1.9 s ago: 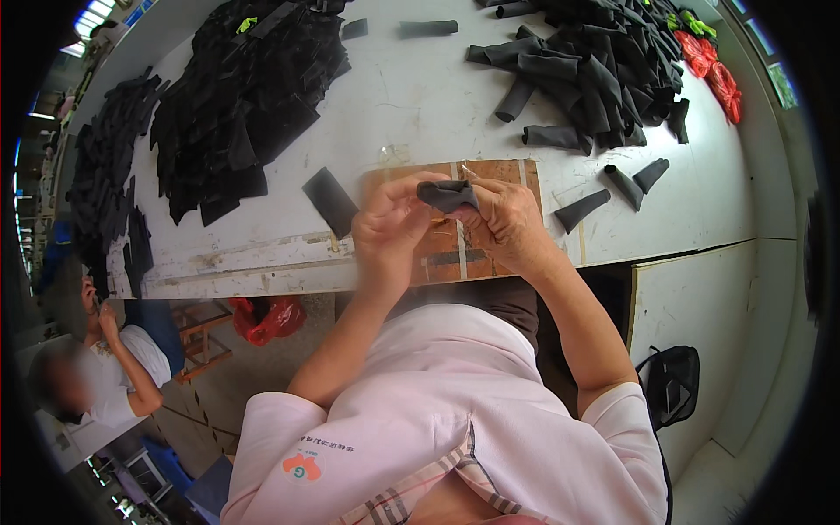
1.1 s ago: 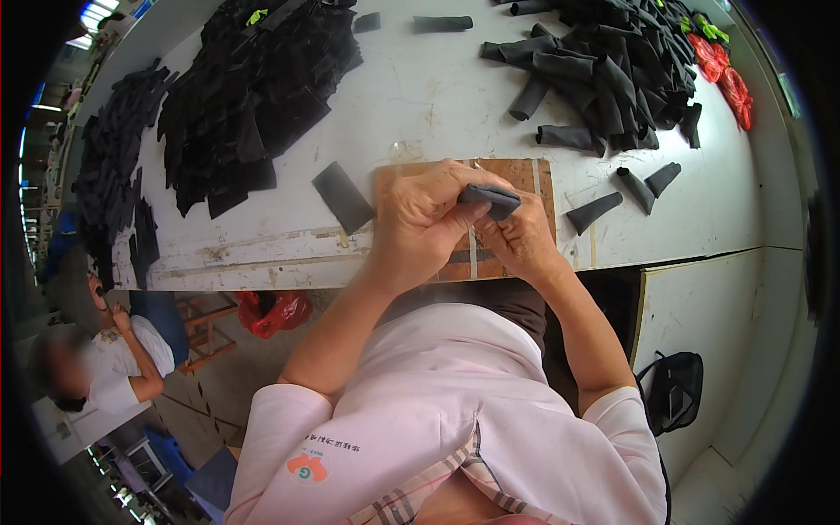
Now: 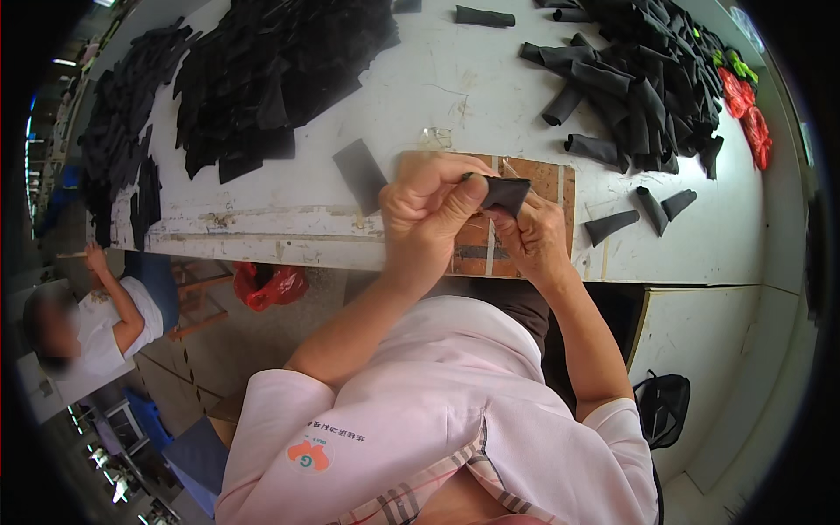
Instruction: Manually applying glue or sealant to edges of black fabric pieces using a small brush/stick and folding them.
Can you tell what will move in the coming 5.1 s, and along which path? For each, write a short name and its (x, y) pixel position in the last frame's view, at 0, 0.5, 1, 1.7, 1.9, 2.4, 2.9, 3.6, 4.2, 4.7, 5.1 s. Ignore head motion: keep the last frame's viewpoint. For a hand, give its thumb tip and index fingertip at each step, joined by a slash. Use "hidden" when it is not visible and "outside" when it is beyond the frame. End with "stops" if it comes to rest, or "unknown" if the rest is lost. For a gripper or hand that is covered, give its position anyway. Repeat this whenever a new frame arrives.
black fabric sleeve: (501, 194) (599, 143) hidden hidden hidden hidden hidden hidden hidden hidden hidden
black fabric sleeve: (361, 175) (368, 168) (445, 212) (471, 213) (462, 217) (461, 219) (479, 215) (480, 223) (488, 263) (504, 242) (554, 289)
left hand: (480, 181)/(489, 178) (368, 167)/(345, 164) (427, 211)/(437, 197) (463, 259)/(466, 260) (472, 254)/(456, 243) (446, 225)/(444, 227) (458, 229)/(461, 220) (461, 225)/(464, 209) (484, 279)/(498, 234) (487, 225)/(483, 198) (479, 272)/(608, 240)
right hand: (486, 212)/(500, 217) (573, 179)/(564, 170) (454, 251)/(457, 220) (476, 227)/(485, 229) (461, 229)/(477, 233) (472, 241)/(479, 236) (474, 237)/(482, 229) (490, 237)/(492, 246) (502, 254)/(504, 256) (519, 243)/(535, 246) (593, 219)/(583, 229)

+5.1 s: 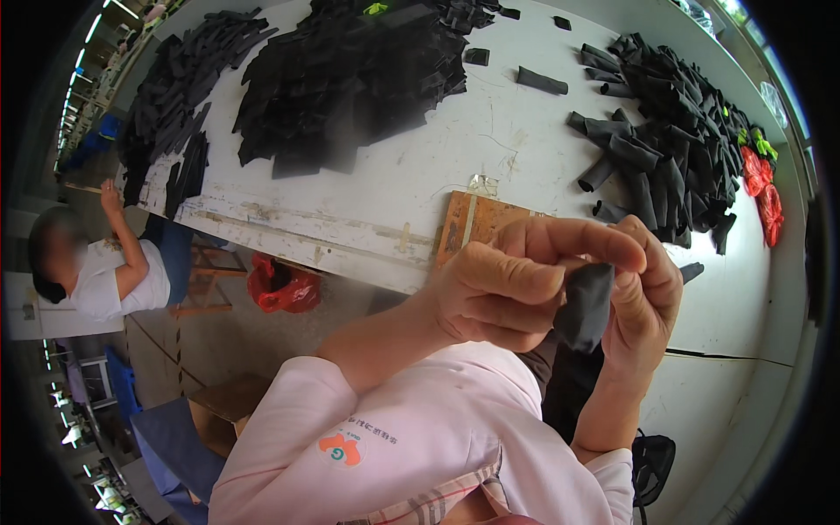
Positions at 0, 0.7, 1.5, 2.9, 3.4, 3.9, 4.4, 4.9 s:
black fabric sleeve: (585, 304) (535, 232) (538, 235) (532, 234) (591, 220) hidden hidden hidden
left hand: (540, 280)/(626, 274) (517, 213)/(532, 207) (524, 241)/(528, 227) (525, 213)/(537, 213) (510, 191)/(511, 189) (421, 102)/(410, 89) (402, 81)/(399, 83) (419, 102)/(423, 92)
right hand: (616, 260)/(606, 271) (557, 221)/(549, 241) (521, 269)/(545, 251) (521, 260)/(533, 264) (568, 242)/(558, 260) (593, 240)/(590, 243) (587, 242)/(586, 247) unknown

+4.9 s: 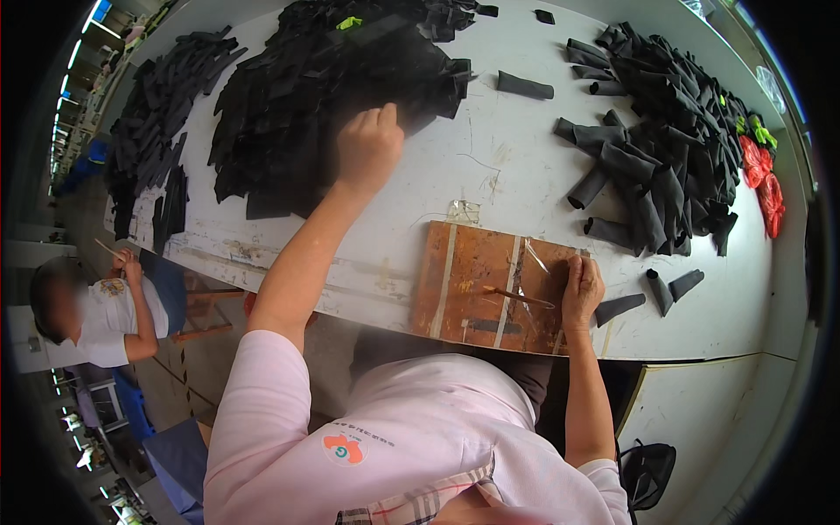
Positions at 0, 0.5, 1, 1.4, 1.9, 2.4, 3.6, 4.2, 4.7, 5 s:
large bunch of black fabric pieces: (404, 87) (424, 220) (417, 230) stops
small bunch of black fabric pieces: hidden hidden (319, 176) (318, 153) (317, 160) (324, 177) hidden hidden hidden hidden
black fabric sleeve: hidden hidden hidden hidden hidden hidden (292, 197) (498, 344) (518, 336) (517, 332)
left hand: (386, 126)/(389, 115) (404, 269)/(416, 248) (391, 270)/(388, 242) (341, 168)/(315, 168) (312, 182)/(312, 178) (311, 199)/(313, 195) (298, 209)/(285, 206) (471, 350)/(465, 315) (469, 363)/(477, 342) (473, 365)/(478, 347)

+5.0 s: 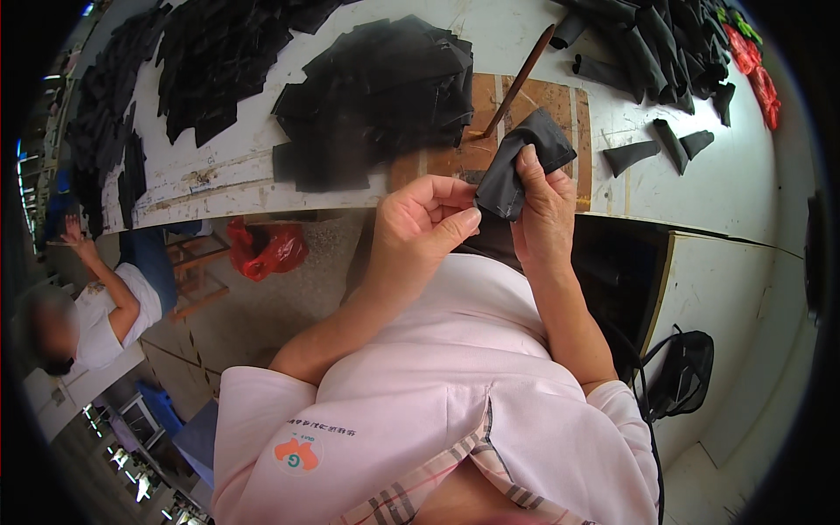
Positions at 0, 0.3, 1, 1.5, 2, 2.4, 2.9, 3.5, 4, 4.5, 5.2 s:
black fabric sleeve: (522, 163) (515, 159) (464, 167) (476, 120) (482, 132) (486, 212) (531, 105) (515, 83) (506, 86) (538, 87) hidden
left hand: (475, 211)/(477, 190) (464, 199)/(469, 189) (483, 195)/(473, 193) (460, 170)/(455, 152) (452, 170)/(447, 142) (469, 227)/(499, 161) (506, 95)/(514, 59) (508, 90)/(507, 56) (489, 85)/(487, 61) (575, 89)/(562, 77) (283, 164)/(269, 161)
right hand: (533, 147)/(515, 155) (524, 149)/(511, 148) (476, 195)/(491, 177) (495, 173)/(498, 165) (496, 174)/(494, 188) (523, 162)/(511, 175) (570, 82)/(567, 113) (520, 73)/(518, 104) (494, 122)/(519, 110) (508, 131)/(507, 119) outside/(594, 5)

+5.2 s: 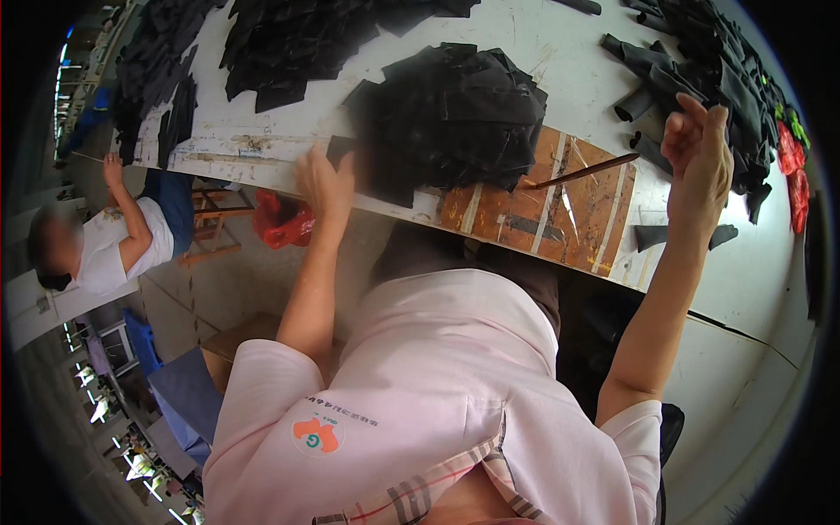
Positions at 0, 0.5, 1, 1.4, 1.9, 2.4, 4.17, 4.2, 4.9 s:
black fabric sleeve: (345, 155) (453, 186) (523, 267) (515, 281) (515, 250) (532, 213) (584, 155) (588, 146) (580, 180)
left hand: (339, 155)/(326, 148) (428, 206)/(434, 184) (531, 211)/(538, 200) (503, 242)/(510, 243) (494, 237)/(504, 237) (522, 226)/(526, 223) (561, 131)/(583, 131) (561, 120)/(583, 119) (568, 167)/(567, 139)
right hand: (719, 114)/(670, 106) (479, 221)/(480, 195) (521, 262)/(530, 258) (516, 276)/(524, 266) (531, 246)/(540, 226) (535, 239)/(545, 226) (618, 135)/(597, 167) (621, 128)/(599, 163) (589, 151)/(573, 171)

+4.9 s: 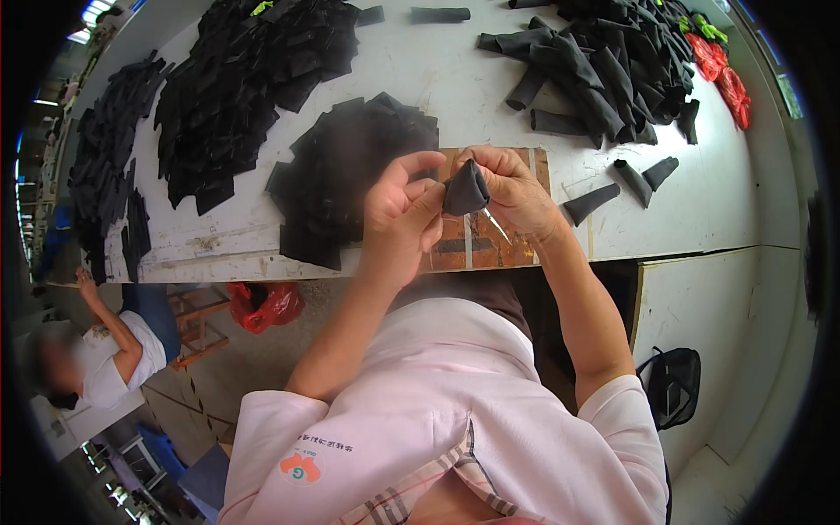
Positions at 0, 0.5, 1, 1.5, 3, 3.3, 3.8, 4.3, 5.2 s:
black fabric sleeve: (465, 189) (431, 159) (469, 166) (472, 174) hidden hidden hidden hidden hidden
black fabric sleeve: (310, 244) (310, 244) (310, 244) (310, 244) (314, 250) (299, 254) (393, 290) (405, 244) (418, 234)
left hand: (445, 183)/(442, 157) (411, 175)/(411, 153) (482, 184)/(481, 169) (488, 184)/(483, 173) (288, 243)/(270, 237) (282, 256)/(279, 256) (363, 234)/(382, 227) (406, 255)/(408, 252) (411, 235)/(413, 220)
right hand: (466, 159)/(463, 181) (452, 199)/(482, 182) (463, 190)/(465, 185) (466, 200)/(467, 198) (584, 29)/(542, 54) (405, 260)/(415, 249) (409, 275)/(414, 264) (425, 260)/(436, 229) (447, 237)/(447, 249)

